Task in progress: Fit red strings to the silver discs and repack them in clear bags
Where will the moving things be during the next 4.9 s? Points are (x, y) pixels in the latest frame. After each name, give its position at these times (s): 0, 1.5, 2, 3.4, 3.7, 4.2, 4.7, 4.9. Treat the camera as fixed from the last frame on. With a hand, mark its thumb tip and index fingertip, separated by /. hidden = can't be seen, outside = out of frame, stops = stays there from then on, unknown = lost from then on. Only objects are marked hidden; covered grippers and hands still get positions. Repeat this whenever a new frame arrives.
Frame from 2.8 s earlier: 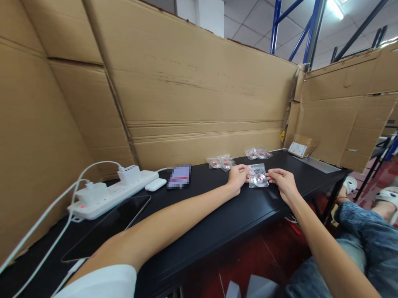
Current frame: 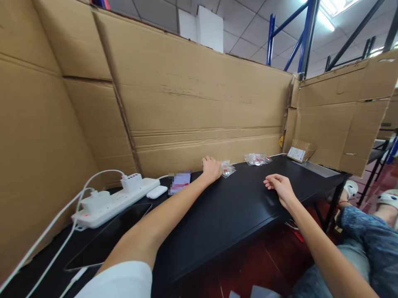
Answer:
clear zip bag: (223, 166) (265, 176) (262, 176) (253, 176) (255, 179) (239, 173) stops
silver disc: hidden (262, 179) (257, 177) (271, 175) (268, 177) (266, 180) (259, 175) (256, 173)
left hand: (221, 167)/(217, 167) (265, 174)/(264, 175) (259, 167)/(258, 171) (245, 168)/(246, 167) (255, 173)/(256, 163) (271, 187)/(271, 176) unknown
right hand: (267, 178)/(266, 178) (271, 171)/(274, 174) (269, 179)/(266, 177) (274, 173)/(275, 175) (270, 174)/(272, 177) (270, 174)/(271, 179) (274, 180)/(272, 181) (266, 176)/(264, 174)

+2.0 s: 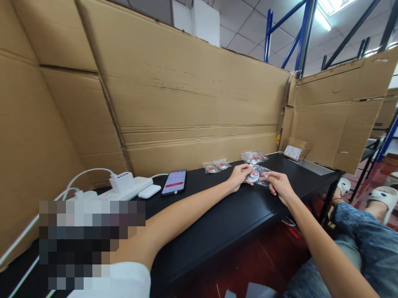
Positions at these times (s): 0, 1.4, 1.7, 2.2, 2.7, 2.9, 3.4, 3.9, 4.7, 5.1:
clear zip bag: (259, 175) (250, 175) (251, 178) (236, 167) stops
silver disc: (254, 175) (268, 174) (264, 176) (263, 179) (255, 173) (252, 171) hidden hidden (249, 182) hidden
left hand: (256, 166)/(255, 170) (241, 167)/(243, 166) (252, 172)/(253, 162) (268, 185)/(268, 175) unknown
right hand: (265, 177)/(262, 175) (270, 171)/(272, 174) (267, 172)/(268, 176) (266, 172)/(268, 177) (270, 179)/(268, 179) (263, 175)/(261, 173) (260, 178)/(257, 177) (261, 174)/(263, 183) (266, 179)/(264, 181) (265, 181)/(264, 184)

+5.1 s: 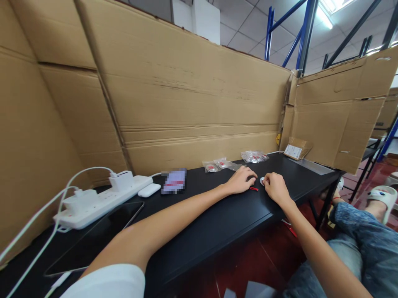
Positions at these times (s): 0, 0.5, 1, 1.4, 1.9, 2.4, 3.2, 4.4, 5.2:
silver disc: hidden hidden hidden hidden hidden hidden (248, 183) (258, 178) hidden
silver disc: (263, 181) (260, 179) (260, 183) (259, 182) (257, 180) (257, 181) (255, 178) hidden hidden
left hand: (255, 179)/(258, 179) (258, 182)/(263, 177) (257, 181)/(260, 182) (256, 181)/(258, 182) (255, 180)/(257, 181) (253, 179)/(255, 181) (248, 182)/(247, 181) (261, 175)/(258, 174) (261, 179)/(257, 174)
right hand: (265, 180)/(264, 183) (263, 178)/(261, 181) (264, 178)/(262, 181) (263, 177)/(261, 180) (257, 182)/(260, 185) (264, 178)/(264, 183) (263, 183)/(260, 185) (264, 176)/(260, 178) (261, 179)/(257, 180)

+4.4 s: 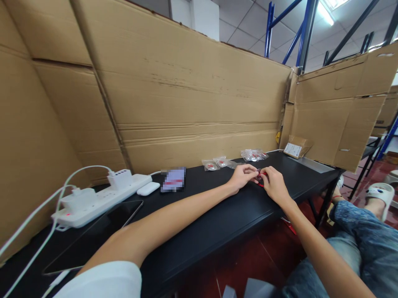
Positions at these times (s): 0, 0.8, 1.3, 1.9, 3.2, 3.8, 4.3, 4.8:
red string: (260, 185) hidden hidden hidden (263, 178) (263, 172) (261, 173) hidden
right hand: (263, 174)/(260, 177) (261, 177)/(256, 178) (259, 177)/(256, 176) (255, 180)/(255, 171) (261, 178)/(258, 178) (264, 174)/(261, 175) stops

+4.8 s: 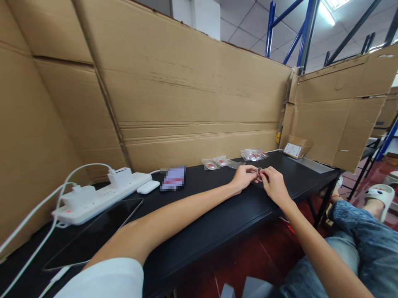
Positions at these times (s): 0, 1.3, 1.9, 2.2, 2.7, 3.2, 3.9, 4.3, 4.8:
left hand: (263, 174)/(262, 173) (245, 172)/(245, 171) (254, 170)/(253, 172) (258, 169)/(260, 172) (260, 173)/(262, 173) stops
right hand: (263, 174)/(259, 176) (265, 169)/(265, 170) (260, 172)/(260, 169) (258, 176)/(256, 170) (261, 172)/(263, 171) (264, 172)/(263, 174) (264, 173)/(262, 172) (264, 175)/(264, 172) (264, 174)/(266, 173)

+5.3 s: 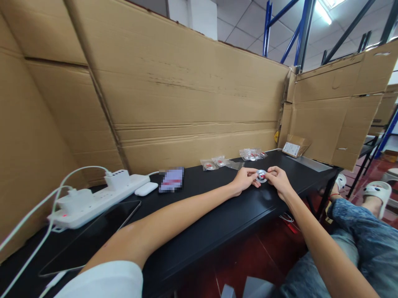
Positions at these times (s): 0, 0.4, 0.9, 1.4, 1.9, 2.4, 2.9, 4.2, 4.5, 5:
clear zip bag: (234, 165) (237, 165) (238, 166) (266, 165) (265, 168) (261, 172) (260, 172) (265, 172) (263, 180) (263, 183)
silver disc: (262, 175) (262, 176) (261, 177) (272, 171) (273, 170) (262, 174) (256, 172) (263, 179) (264, 183) (263, 184)
red string: (264, 176) (265, 176) (264, 176) (273, 171) (275, 170) (265, 174) (261, 173) (265, 177) (266, 181) (267, 183)
left hand: (261, 174)/(264, 175) (246, 164)/(247, 166) (232, 168)/(230, 166) (262, 172)/(257, 170) (259, 170)/(258, 168) (264, 177)/(264, 170) (264, 175)/(264, 171) (264, 170)/(264, 171) (265, 173)/(264, 174) (259, 168)/(261, 172)
right hand: (263, 174)/(269, 172) (265, 173)/(271, 172) (265, 174)/(271, 172) (276, 169)/(279, 172) (276, 168)/(281, 173) (266, 172)/(271, 172) (263, 173)/(262, 171) (271, 169)/(273, 171) (268, 172)/(271, 172) (270, 171)/(268, 173)

